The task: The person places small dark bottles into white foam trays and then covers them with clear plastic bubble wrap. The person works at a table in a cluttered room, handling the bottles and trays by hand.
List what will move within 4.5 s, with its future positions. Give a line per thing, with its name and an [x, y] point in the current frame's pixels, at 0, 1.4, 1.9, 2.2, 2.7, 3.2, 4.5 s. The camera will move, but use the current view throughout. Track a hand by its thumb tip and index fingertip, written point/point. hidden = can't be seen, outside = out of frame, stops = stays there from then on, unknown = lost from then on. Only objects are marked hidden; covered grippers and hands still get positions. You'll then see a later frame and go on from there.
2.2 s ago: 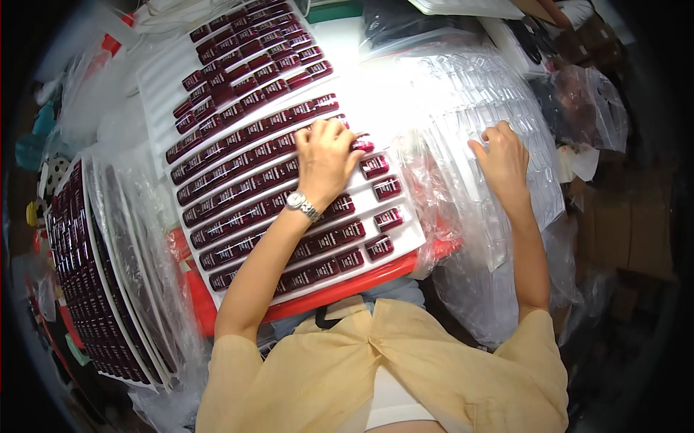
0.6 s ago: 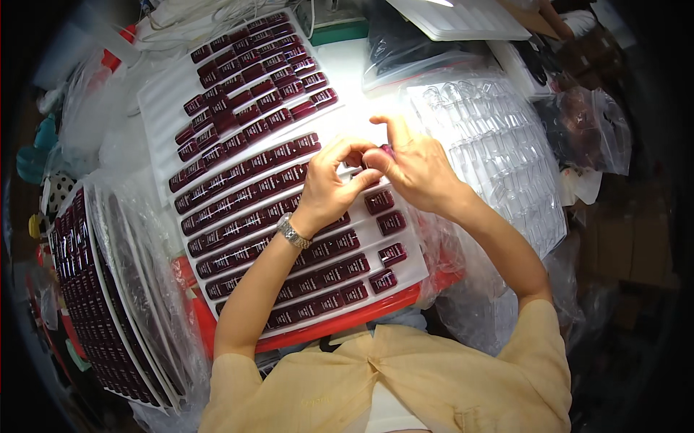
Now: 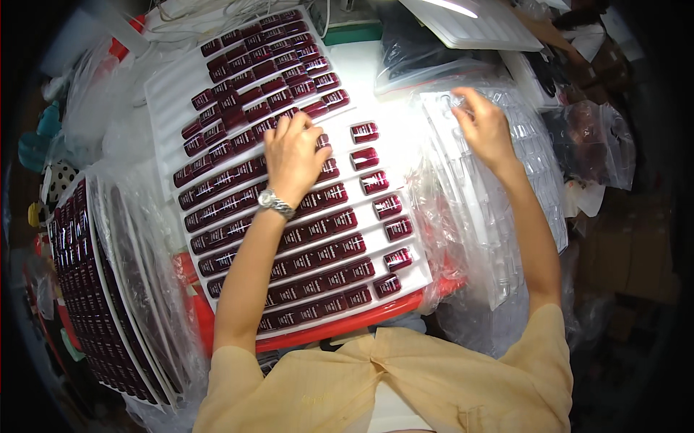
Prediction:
dark red bottle: [320, 141] [340, 137] stops
dark red bottle: [327, 169] [359, 180] [345, 165] stops
dark red bottle: [335, 194] hidden hidden hidden [348, 203] [352, 186] [355, 186]
clear plastic insert: [457, 103] [365, 173] [358, 160] hidden hidden hidden hidden
clear plastic insert: hidden hidden hidden hidden [380, 207] [444, 163] [356, 205]
left hand: [335, 145]/[327, 126] [359, 199]/[353, 176] [349, 182]/[340, 160] [352, 172]/[344, 149] [341, 216]/[333, 196] [347, 198]/[339, 184] [355, 237]/[342, 210]
right hand: [457, 107]/[450, 92] [365, 177]/[370, 168] [402, 152]/[413, 117] [458, 139]/[465, 134] [372, 191]/[376, 197] [456, 138]/[429, 150] [363, 211]/[364, 204]

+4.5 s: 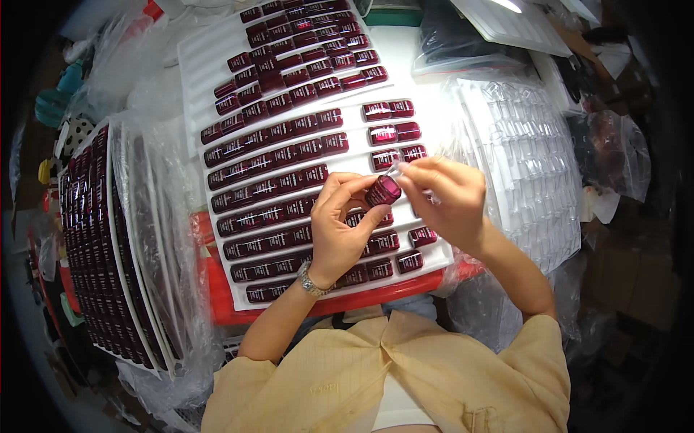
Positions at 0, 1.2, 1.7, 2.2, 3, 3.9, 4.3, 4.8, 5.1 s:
dark red bottle: [383, 192] [363, 164] stops
dark red bottle: [335, 142] [356, 138] [366, 128] [356, 139] stops
dark red bottle: [330, 118] hidden hidden [342, 115] [349, 115] stops
dark red bottle: [304, 124] hidden hidden hidden [320, 124] [301, 138] [333, 162] [328, 118] [325, 120]
left hand: [387, 206]/[378, 177] [360, 145]/[351, 127] [371, 144]/[359, 121] [347, 128]/[337, 112] [327, 138]/[321, 114] [311, 153]/[306, 126] [330, 174]/[336, 151] [335, 130]/[327, 113] [323, 156]/[316, 135]
right hand: [401, 178]/[403, 171] [494, 151]/[488, 132] [480, 120]/[477, 110] [477, 91]/[489, 72] [447, 91]/[447, 93] [342, 136]/[348, 132] [348, 172]/[353, 160] [385, 78]/[373, 84] [363, 117]/[360, 115]

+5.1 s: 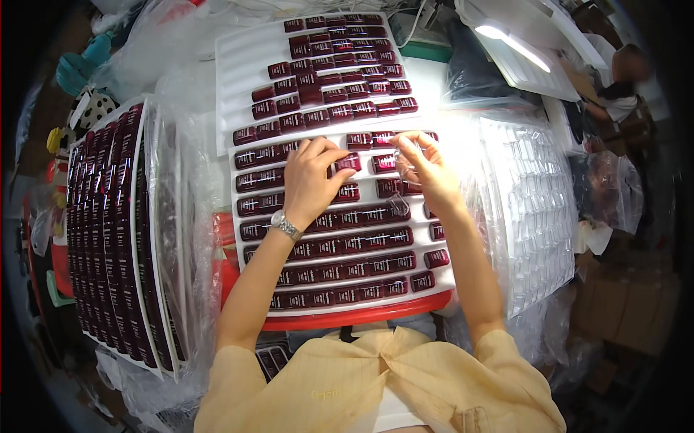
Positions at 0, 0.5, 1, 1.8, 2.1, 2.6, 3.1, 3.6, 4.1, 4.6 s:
dark red bottle: [347, 193] [347, 193] [358, 199] [350, 197] [364, 189] stops
dark red bottle: hidden hidden [317, 169] [317, 169] [317, 169] [332, 174] [371, 190] [326, 172] stops
dark red bottle: [314, 147] [314, 147] [314, 147] [314, 147] [314, 147] [314, 147] [314, 147] [315, 145] [328, 144] hidden
dark red bottle: hidden hidden [288, 151] [288, 151] [288, 151] [288, 151] [288, 151] [298, 155] [308, 160] [317, 163]
clear plastic insert: [399, 206] [399, 206] [390, 202] [371, 194] hidden hidden hidden hidden hidden hidden
left hand: [351, 175]/[346, 154] [358, 174]/[350, 157] [362, 213]/[358, 191] [352, 210]/[346, 187] [341, 202]/[334, 183] [323, 186]/[320, 162] [359, 199]/[357, 179] [317, 153]/[311, 134] [326, 156]/[321, 140] [320, 170]/[304, 157]
right hand: [397, 143]/[392, 141] [414, 160]/[419, 141] [382, 190]/[377, 175] [376, 190]/[382, 185] [428, 171]/[412, 176] [380, 129]/[368, 137] [393, 133]/[391, 133] [515, 153]/[516, 147] [371, 163]/[375, 144] [428, 140]/[439, 115]

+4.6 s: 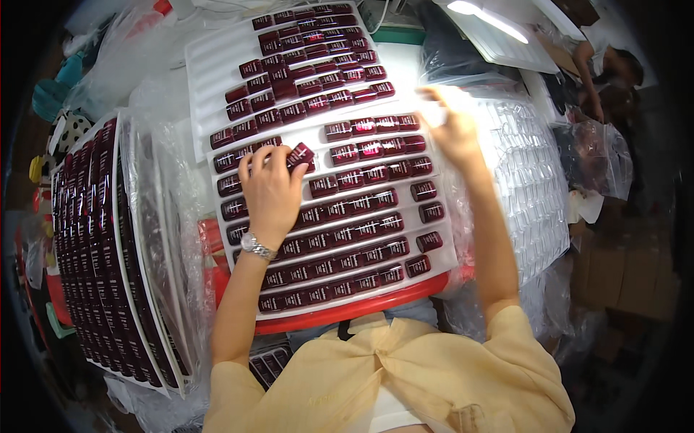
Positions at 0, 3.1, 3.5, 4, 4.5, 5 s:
dark red bottle: [299, 157] [287, 142] stops
dark red bottle: hidden [309, 178] [283, 166] [292, 165] stops
clear plastic insert: hidden hidden hidden [502, 150] [322, 186] [309, 190]
left hand: [303, 163]/[286, 152] [322, 186]/[304, 165] [286, 171]/[281, 151] [285, 199]/[280, 179] [282, 198]/[276, 186] [296, 208]/[288, 193]
right hand: [412, 123]/[421, 98] [346, 151]/[340, 130] [462, 116]/[466, 99] [497, 151]/[501, 142] [331, 176]/[331, 171] [370, 178]/[386, 134]

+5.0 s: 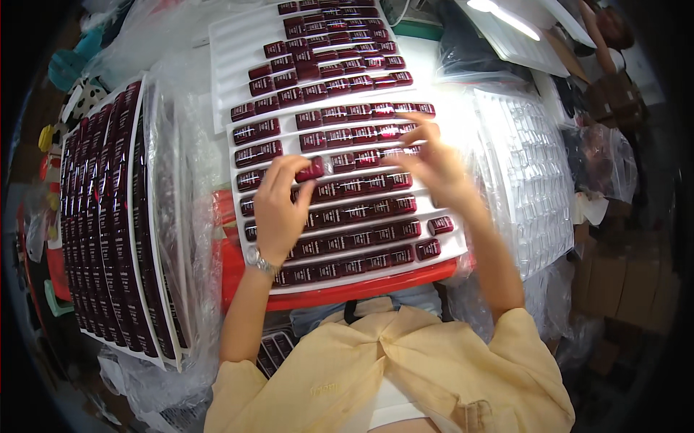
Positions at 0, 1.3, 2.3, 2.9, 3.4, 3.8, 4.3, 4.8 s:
dark red bottle: hidden [301, 192] [285, 173] stops
dark red bottle: [249, 180] [249, 180] [250, 181] [256, 179] [260, 178] stops
dark red bottle: [270, 150] [270, 150] [270, 150] [270, 150] [274, 149] [346, 167] [293, 145] [288, 147]
dark red bottle: [246, 157] [246, 157] [246, 157] [246, 157] [246, 157] [246, 157] [279, 164] [323, 175]
left hand: [312, 183]/[306, 166] [305, 211]/[295, 184] [258, 187]/[256, 164] [264, 187]/[258, 169] [278, 153]/[275, 139] [360, 180]/[352, 151] [297, 152]/[294, 132] [327, 192]/[315, 168]
right hand: [387, 157]/[403, 117] [322, 212]/[319, 185] [351, 156]/[353, 161] [387, 189]/[396, 148] [507, 146]/[514, 133] [364, 163]/[366, 136] [509, 169]/[512, 152] [351, 150]/[351, 160]

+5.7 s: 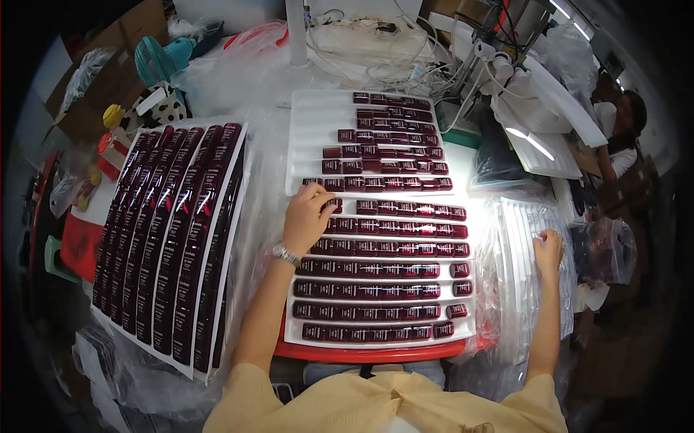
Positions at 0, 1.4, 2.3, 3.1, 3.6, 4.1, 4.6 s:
dark red bottle: [333, 206] [346, 206] stops
dark red bottle: hidden hidden [320, 207] [335, 212] stops
clear plastic insert: hidden hidden hidden [535, 246] [479, 275] [449, 265] hidden
left hand: [334, 209]/[333, 197] [341, 213]/[344, 196] [314, 208]/[316, 194] [288, 213]/[283, 217] [384, 239]/[372, 224] [429, 278]/[426, 264] [421, 271]/[418, 253]
right hand: [535, 243]/[543, 232] [411, 220]/[402, 212] [535, 226]/[540, 216] [533, 247]/[540, 240] [479, 274]/[478, 274] [452, 267]/[454, 263] [529, 259]/[538, 248]

